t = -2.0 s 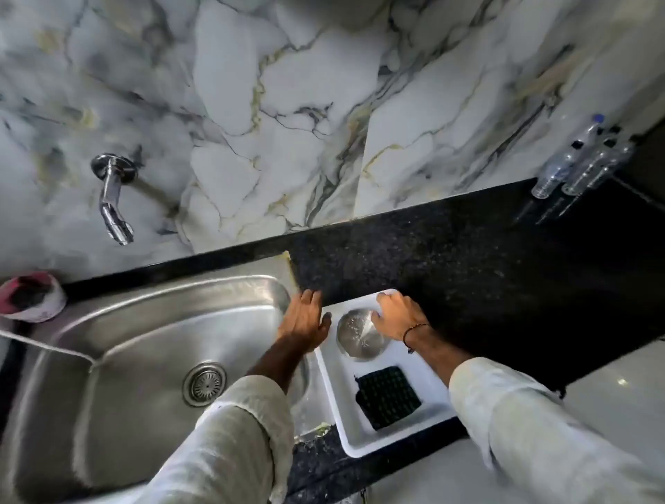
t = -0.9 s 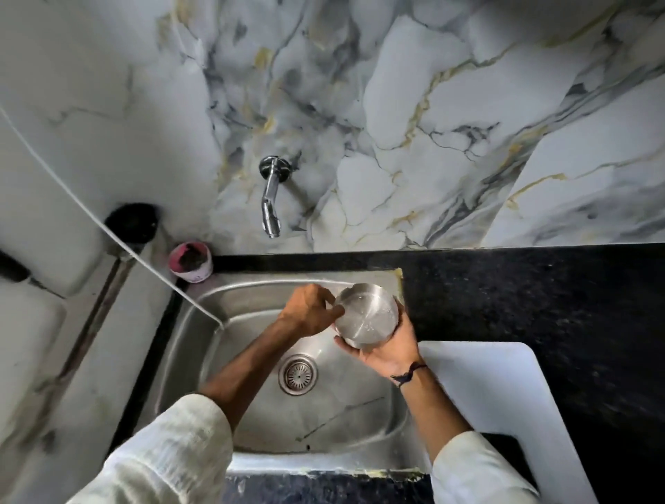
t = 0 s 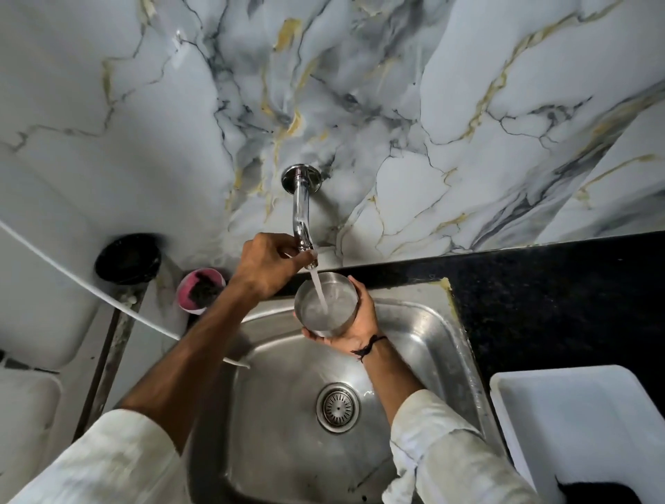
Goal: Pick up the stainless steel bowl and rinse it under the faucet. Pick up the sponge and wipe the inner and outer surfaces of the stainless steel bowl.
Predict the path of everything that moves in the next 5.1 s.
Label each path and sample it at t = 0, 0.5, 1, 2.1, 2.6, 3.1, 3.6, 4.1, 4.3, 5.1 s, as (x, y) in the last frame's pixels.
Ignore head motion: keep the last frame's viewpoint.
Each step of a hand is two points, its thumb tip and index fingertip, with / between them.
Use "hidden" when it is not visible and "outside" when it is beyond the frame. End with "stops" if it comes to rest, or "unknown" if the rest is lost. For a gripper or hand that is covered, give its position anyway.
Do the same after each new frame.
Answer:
stainless steel bowl: (326, 303) (318, 306) (313, 319) (318, 314) (344, 330) (388, 386) (403, 440) (438, 463) (440, 452) (430, 427)
dark green checked sponge: (600, 494) (600, 494) (600, 494) (600, 494) (600, 494) (600, 494) (600, 494) (580, 503) (561, 444) (421, 394)
left hand: (315, 254)/(306, 258) (315, 252)/(310, 258) (314, 251)/(307, 257) (312, 253)/(307, 255) (332, 289)/(328, 299) (416, 394)/(390, 351) (448, 455)/(393, 411) (444, 445)/(443, 467) (433, 428)/(455, 439) (420, 397)/(447, 397)
right hand: (341, 276)/(309, 292) (332, 280)/(300, 299) (324, 285)/(298, 304) (329, 276)/(308, 305) (343, 291)/(333, 314) (409, 314)/(411, 327) (614, 486)/(600, 456) outside (595, 474)/(585, 460) (446, 417)/(425, 373)

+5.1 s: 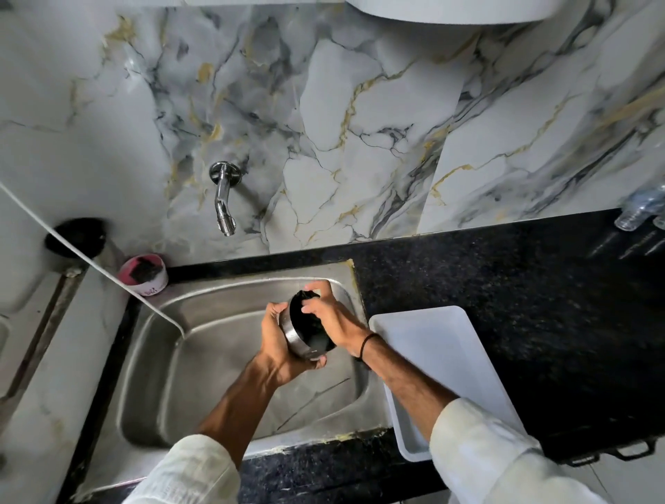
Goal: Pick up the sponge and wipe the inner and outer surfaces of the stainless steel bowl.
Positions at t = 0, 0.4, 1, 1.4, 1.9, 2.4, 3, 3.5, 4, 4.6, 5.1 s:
stainless steel bowl: (303, 327) (294, 320) (296, 318) (281, 308) (283, 317) (292, 313) (315, 285) (315, 307) (318, 330) (296, 320) (290, 319)
dark green checked sponge: (309, 320) (301, 313) (304, 313) (300, 312) (319, 311) (311, 279) (332, 302) (339, 308) (313, 291) (296, 303) (294, 298)
left hand: (295, 305)/(319, 311) (283, 302)/(309, 308) (284, 297)/(308, 305) (275, 289)/(297, 301) (284, 292)/(260, 303) (287, 288)/(299, 305) (297, 279)/(300, 295) (295, 296)/(299, 303) (286, 290)/(324, 302) (281, 303)/(305, 296) (274, 307)/(298, 298)
right hand: (303, 306)/(302, 293) (298, 313)/(308, 301) (300, 303)/(307, 292) (288, 311)/(294, 297) (316, 308)/(317, 291) (309, 289)/(312, 265) (348, 277)/(329, 288) (357, 277)/(328, 292) (316, 286)/(303, 295) (299, 327)/(286, 297) (280, 320)/(280, 293)

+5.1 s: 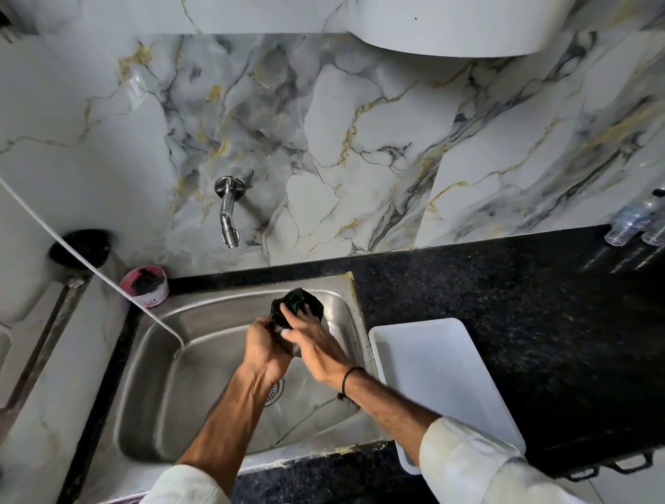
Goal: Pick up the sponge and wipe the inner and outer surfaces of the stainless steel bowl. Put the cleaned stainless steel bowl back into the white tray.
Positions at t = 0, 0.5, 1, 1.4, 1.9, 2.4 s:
stainless steel bowl: (293, 330) (298, 318) (362, 336) (420, 357) (439, 353) (439, 353)
dark green checked sponge: (296, 310) (324, 325) (390, 353) (463, 392) (447, 391) (448, 423)
left hand: (277, 319)/(301, 309) (307, 331)/(309, 339) (339, 334)/(337, 343) (407, 357)/(395, 359) (439, 397)/(439, 390) (430, 427)/(426, 421)
right hand: (284, 331)/(284, 305) (313, 299)/(301, 318) (383, 322)/(383, 332) (463, 387)/(463, 375) (454, 388)/(459, 379) (456, 416)/(468, 394)

